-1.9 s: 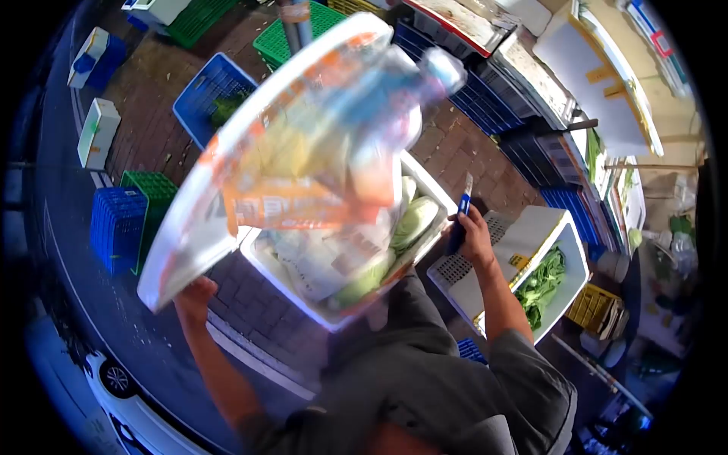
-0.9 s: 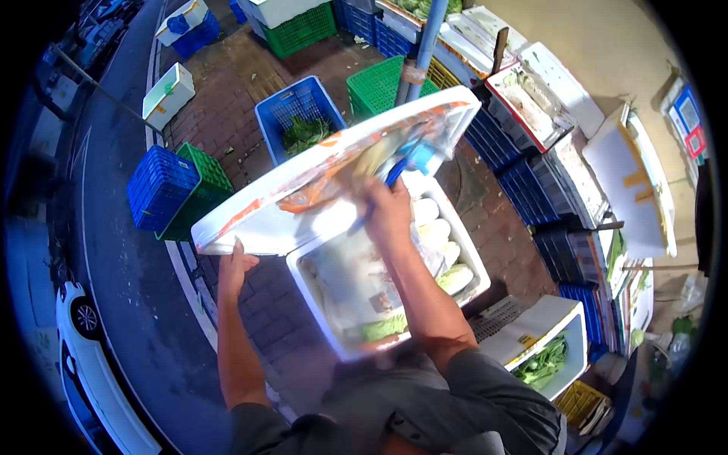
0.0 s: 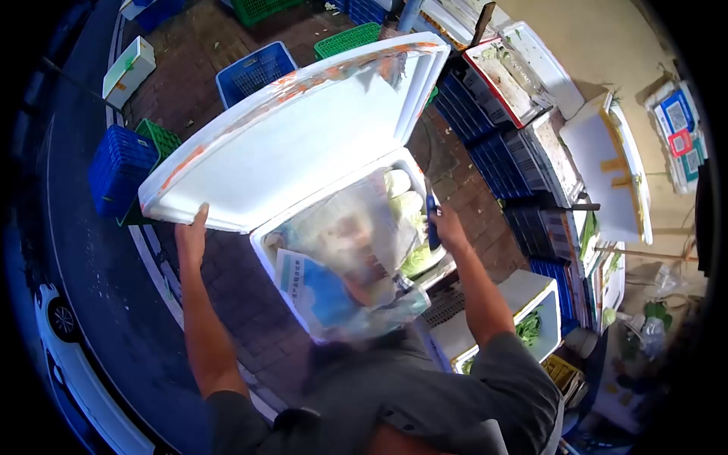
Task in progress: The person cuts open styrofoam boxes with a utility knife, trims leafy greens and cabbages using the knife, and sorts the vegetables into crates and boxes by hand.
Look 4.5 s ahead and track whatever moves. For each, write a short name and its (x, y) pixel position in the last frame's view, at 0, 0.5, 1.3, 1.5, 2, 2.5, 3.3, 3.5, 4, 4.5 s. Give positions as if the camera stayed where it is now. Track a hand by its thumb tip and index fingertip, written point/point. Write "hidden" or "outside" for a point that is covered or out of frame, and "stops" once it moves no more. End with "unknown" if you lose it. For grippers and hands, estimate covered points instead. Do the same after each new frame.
white foam lid with orange tape: (298, 139) (308, 150) (298, 150) (295, 151) (291, 149) (291, 147) (283, 141) (281, 138) (198, 167) (153, 230)
blue-handled knife: (431, 213) (412, 163) (326, 208) (300, 222) (305, 219) (301, 220) (292, 229) (273, 244) (265, 306) (294, 285)
left hand: (205, 206)/(196, 201) (205, 219)/(197, 213) (202, 216)/(198, 213) (200, 214)/(196, 209) (192, 221)/(189, 217) (189, 220)/(186, 215) (184, 216)/(182, 209) (183, 217)/(181, 211) (150, 273)/(152, 266) (159, 305)/(167, 301)
right hand: (429, 214)/(428, 211) (408, 156)/(406, 153) (319, 201)/(317, 198) (294, 215)/(293, 211) (299, 214)/(300, 209) (295, 215)/(296, 210) (285, 226)/(286, 223) (267, 241)/(268, 238) (265, 309)/(265, 305) (294, 287)/(294, 282)

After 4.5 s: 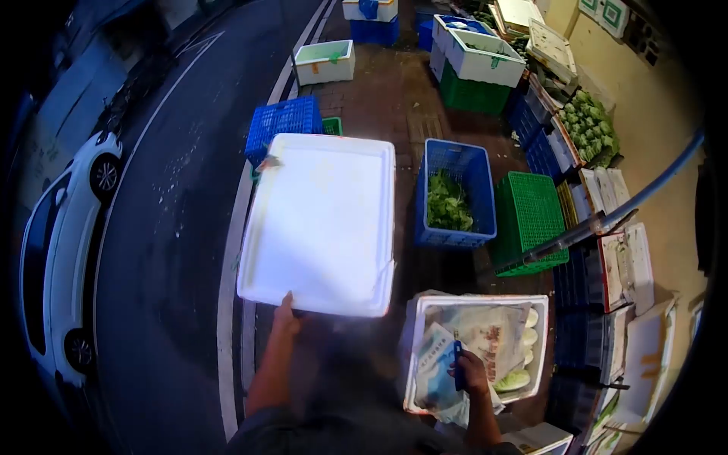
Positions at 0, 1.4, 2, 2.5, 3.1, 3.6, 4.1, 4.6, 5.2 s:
white foam lid with orange tape: (321, 222) (308, 104) stops
blue-handled knife: (458, 357) (458, 392) (472, 360) (500, 377) (505, 268) (461, 360) (396, 380) (405, 380) (398, 378)
blue and orange printed newspaper sheet: (441, 370) (457, 383) (465, 361) (459, 294) (478, 260) (466, 236) (480, 238) (481, 283) (514, 279)
large grey newspaper sheet: (483, 339) (483, 339) (483, 339) (478, 342) (488, 295) (470, 275) (477, 291) stops
left hand: (289, 291)/(295, 293) (399, 296)/(396, 296) (472, 335)/(470, 334) (481, 268)/(478, 269) (497, 255)/(491, 262) (496, 236)/(489, 234) (500, 247)/(500, 239) (518, 307)/(516, 293) (546, 310)/(545, 302)
right hand: (461, 358)/(457, 355) (450, 389)/(465, 397) (471, 362)/(471, 359) (492, 375)/(489, 379) (500, 262)/(500, 259) (463, 350)/(458, 352) (411, 390)/(404, 386) (416, 388)/(412, 386) (408, 388)/(403, 386)

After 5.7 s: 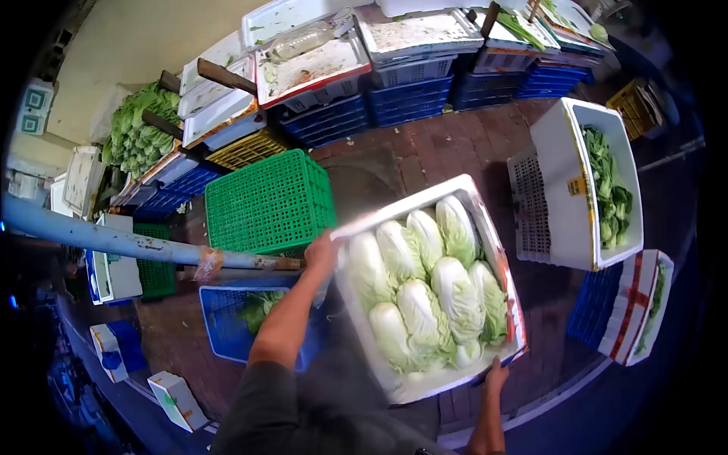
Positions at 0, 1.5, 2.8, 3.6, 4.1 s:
blue-handled knife: (496, 366) (541, 149) (250, 366) (196, 387) (163, 369)
white foam box of napa cabbages: (428, 290) (424, 175) (406, 162) stops
blue and orange printed newspaper sheet: (321, 290) (376, 269) (279, 373) (216, 380) (183, 367)
left hand: (345, 238)/(332, 233) (341, 230)/(328, 233) (247, 390)/(251, 387) (220, 446)/(225, 443) (236, 440)/(238, 439)
right hand: (495, 359)/(495, 357) (530, 154)/(536, 157) (247, 376)/(249, 366) (196, 389)/(197, 388) (166, 373)/(166, 373)

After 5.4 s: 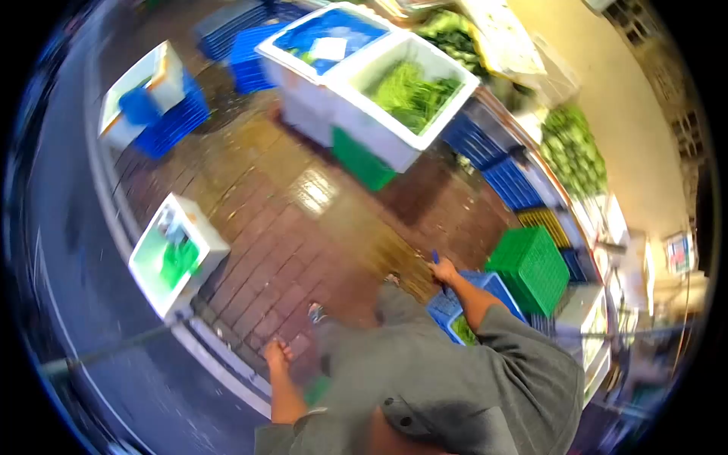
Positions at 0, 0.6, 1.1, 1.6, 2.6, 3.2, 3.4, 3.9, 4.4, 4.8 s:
blue-handled knife: (433, 258) (504, 288) (533, 276) (544, 269) (500, 340) (528, 351) (531, 348) (570, 318) (585, 313) (575, 330)
green perforated plastic crate: (529, 268) (529, 268) (529, 268) (529, 268) (529, 271) (479, 220) (470, 204) (454, 181) stops
left hand: (276, 340)/(280, 341) (404, 230)/(400, 236) (490, 159)/(484, 161) (538, 196)/(534, 196) (533, 255)/(528, 252) (513, 189)/(507, 186) (515, 186)/(506, 185) (565, 241)/(561, 242) (601, 272)/(598, 272) (609, 283)/(607, 281)
right hand: (427, 265)/(432, 270) (502, 281)/(499, 286) (531, 271)/(528, 273) (544, 263)/(541, 265) (503, 334)/(496, 336) (529, 345)/(525, 346) (531, 342)/(529, 344) (571, 312)/(569, 313) (585, 309)/(584, 309) (576, 332)/(575, 332)

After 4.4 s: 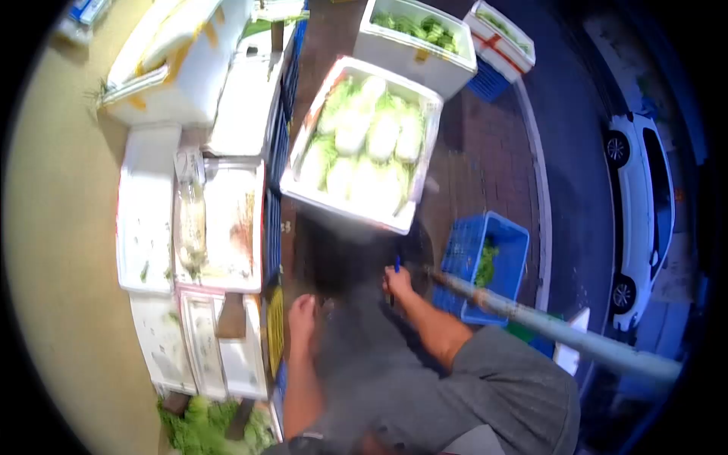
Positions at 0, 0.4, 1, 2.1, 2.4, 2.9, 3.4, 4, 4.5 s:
blue-handled knife: (396, 268) (418, 248) (459, 238) (471, 234) (460, 203) (451, 188) (375, 155) (370, 147) (367, 141)
blue plastic crate with leaf trimmings: (482, 267) (482, 267) (482, 267) (472, 248) (466, 224) (452, 191) stops
left hand: (311, 301)/(310, 299) (294, 220)/(290, 220) (292, 159)/(281, 160) (292, 159)/(274, 161) (294, 159)/(280, 164) (299, 158)/(293, 164) (346, 131)/(333, 131) (357, 121)/(341, 125) (354, 117)/(333, 126)
right hand: (387, 270)/(387, 273) (420, 238)/(420, 241) (452, 235)/(455, 242) (467, 230)/(469, 236) (455, 199)/(459, 205) (444, 183)/(446, 185) (366, 153)/(366, 158) (354, 137)/(366, 140) (353, 136)/(366, 143)

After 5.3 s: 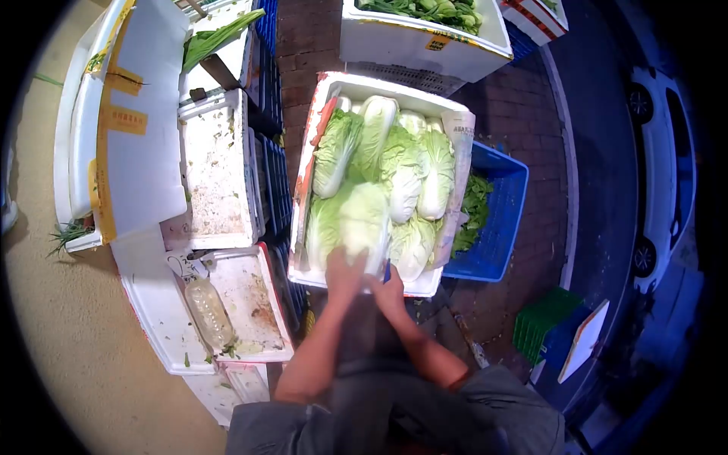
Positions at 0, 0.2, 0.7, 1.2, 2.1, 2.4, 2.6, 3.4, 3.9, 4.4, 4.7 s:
blue-handled knife: (387, 271) (389, 266) (391, 262) (412, 252) (408, 266) (339, 277) (247, 262) (199, 259) (194, 271) (170, 288) (196, 274)
pale green napa cabbage: (363, 227) (364, 229) (363, 228) (353, 219) (254, 294) (242, 293) (237, 281) (240, 260) (234, 260) (221, 270) (227, 263)
left hand: (363, 250)/(340, 247) (361, 240)/(334, 230) (362, 233)/(357, 224) (317, 218)/(343, 211) (234, 317)/(242, 297) (224, 311)/(229, 299) (222, 298)/(226, 293) (236, 273)/(234, 277) (227, 276)/(227, 279) (210, 285)/(208, 283) (220, 274)/(218, 278)
right hand: (368, 275)/(384, 262) (367, 271)/(385, 260) (367, 273)/(391, 258) (404, 253)/(398, 241) (398, 270)/(399, 272) (329, 285)/(337, 287) (245, 274)/(249, 270) (201, 263)/(205, 254) (196, 276)/(194, 269) (176, 292)/(168, 287) (207, 286)/(198, 277)

